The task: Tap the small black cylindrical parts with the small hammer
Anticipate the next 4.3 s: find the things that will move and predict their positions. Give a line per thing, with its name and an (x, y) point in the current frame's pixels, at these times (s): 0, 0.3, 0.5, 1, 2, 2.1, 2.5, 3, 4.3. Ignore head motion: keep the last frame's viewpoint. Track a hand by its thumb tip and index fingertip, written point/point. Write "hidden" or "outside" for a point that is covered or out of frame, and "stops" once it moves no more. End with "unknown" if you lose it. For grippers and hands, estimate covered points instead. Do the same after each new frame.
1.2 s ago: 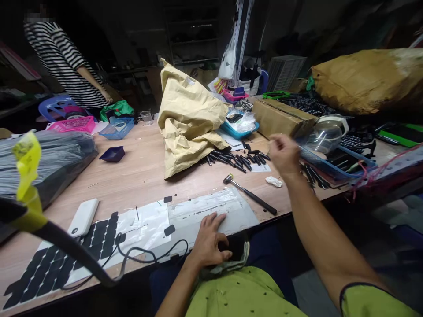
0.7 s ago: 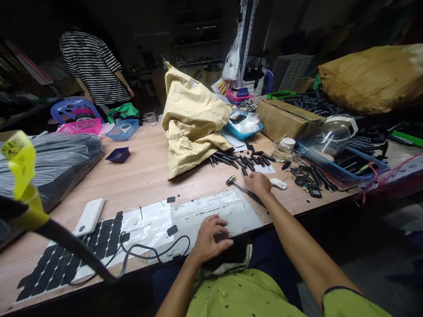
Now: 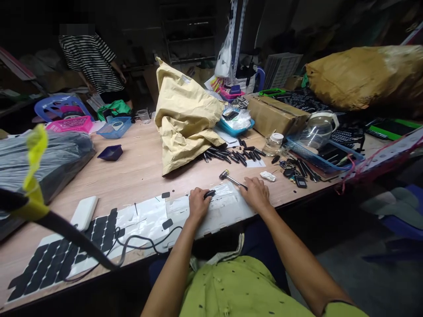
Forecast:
small hammer with black handle: (243, 187) (241, 191) (238, 197) (231, 200) (240, 188) (241, 189) (242, 190) (241, 195) (235, 200)
small black cylindrical part: (209, 194) (209, 194) (210, 193) (210, 193) (218, 228) (219, 239) (221, 177) hidden hidden
left hand: (208, 196)/(211, 191) (208, 197)/(209, 193) (208, 196)/(210, 194) (210, 196)/(211, 194) (217, 232)/(219, 226) (217, 245)/(220, 237) (228, 185)/(228, 180) (224, 154)/(222, 157) (213, 194)/(214, 191)
right hand: (240, 187)/(241, 183) (240, 193)/(241, 193) (237, 200)/(234, 193) (233, 205)/(223, 194) (237, 190)/(230, 181) (237, 190)/(230, 181) (237, 191)/(231, 183) (237, 195)/(231, 186) (236, 200)/(226, 193)

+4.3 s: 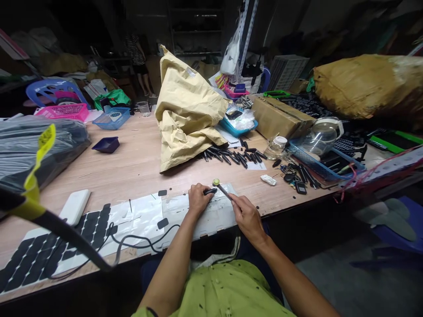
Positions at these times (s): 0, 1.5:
small black cylindrical part: (210, 191) (213, 241)
left hand: (210, 193)/(212, 191) (219, 252)/(219, 239)
right hand: (233, 201)/(224, 193) (243, 169)/(245, 165)

